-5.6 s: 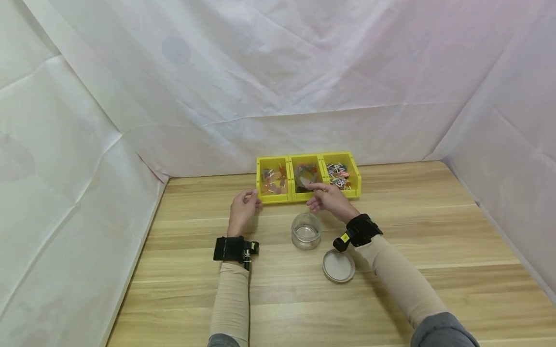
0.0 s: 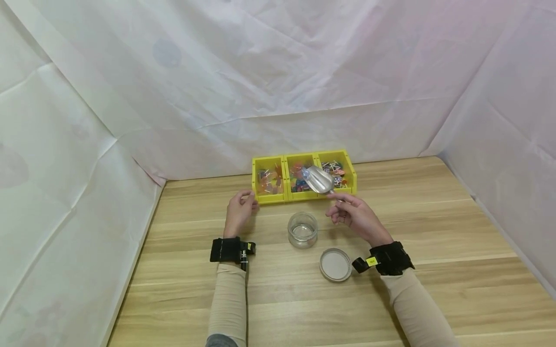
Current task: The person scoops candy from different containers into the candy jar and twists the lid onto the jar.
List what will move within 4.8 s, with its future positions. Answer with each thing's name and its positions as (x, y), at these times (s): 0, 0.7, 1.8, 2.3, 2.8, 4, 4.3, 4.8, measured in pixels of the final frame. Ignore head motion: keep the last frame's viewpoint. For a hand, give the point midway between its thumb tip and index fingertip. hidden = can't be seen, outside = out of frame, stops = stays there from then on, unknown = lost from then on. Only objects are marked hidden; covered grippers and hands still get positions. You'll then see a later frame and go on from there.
metal scoop: (321, 182) (326, 186) (331, 191) (329, 195) (328, 196) (328, 198) stops
scoopful of wrapped candy: (307, 173) (312, 178) (315, 183) (313, 188) (311, 188) (311, 191) (310, 194) (309, 196)
left hand: (253, 193) (253, 193) (253, 195) (258, 201) (265, 207) (279, 214) (282, 217) (284, 218)
right hand: (333, 199) (340, 205) (346, 211) (345, 214) (344, 215) (347, 217) stops

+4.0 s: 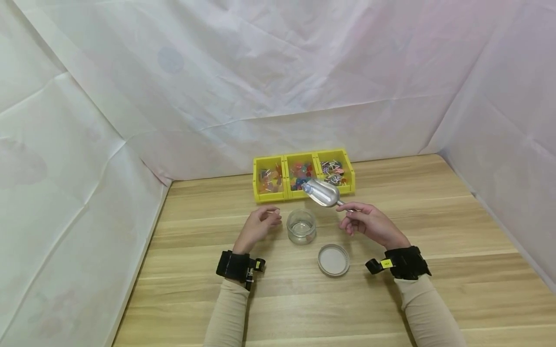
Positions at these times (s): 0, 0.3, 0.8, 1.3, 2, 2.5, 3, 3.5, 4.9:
metal scoop: (324, 195) (323, 197) (323, 198) (323, 198) (322, 199) (321, 202) (321, 203) (320, 205) (319, 208)
scoopful of wrapped candy: (308, 188) (307, 191) (306, 193) (306, 193) (305, 195) (304, 199) (303, 201) stops
left hand: (278, 211) (280, 214) (282, 215) (287, 222) (292, 226) (295, 227) (297, 226) (299, 227) (302, 226)
right hand: (343, 213) (343, 216) (343, 217) (344, 217) (344, 218) (344, 220) (344, 221) stops

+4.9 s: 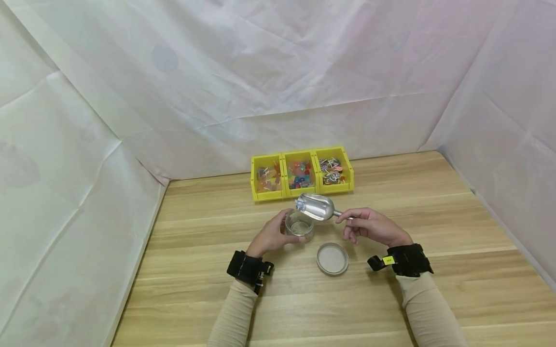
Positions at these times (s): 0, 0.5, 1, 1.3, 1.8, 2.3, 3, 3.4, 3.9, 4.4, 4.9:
right hand: (343, 224) (343, 225) (343, 226) (344, 227) (347, 228) (348, 230) (348, 232) stops

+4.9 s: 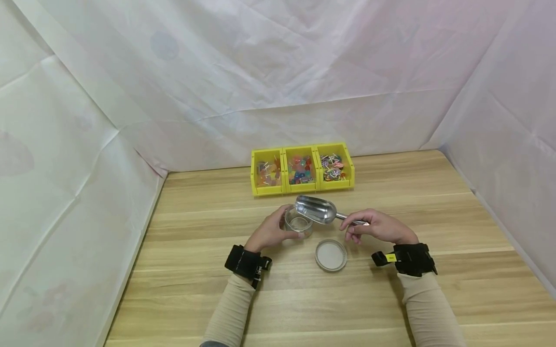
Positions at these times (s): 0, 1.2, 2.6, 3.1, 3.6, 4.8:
scoopful of wrapped candy: (301, 211) (300, 220) stops

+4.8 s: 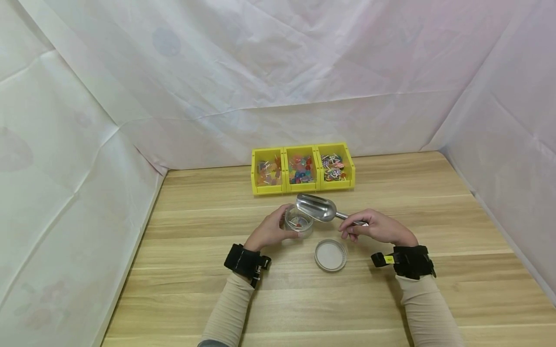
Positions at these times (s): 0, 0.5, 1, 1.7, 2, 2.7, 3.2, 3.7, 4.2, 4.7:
left hand: (300, 221) (300, 221) (300, 220) (297, 221) (295, 222) (284, 218) (276, 211) (265, 204) (258, 201) (254, 200)

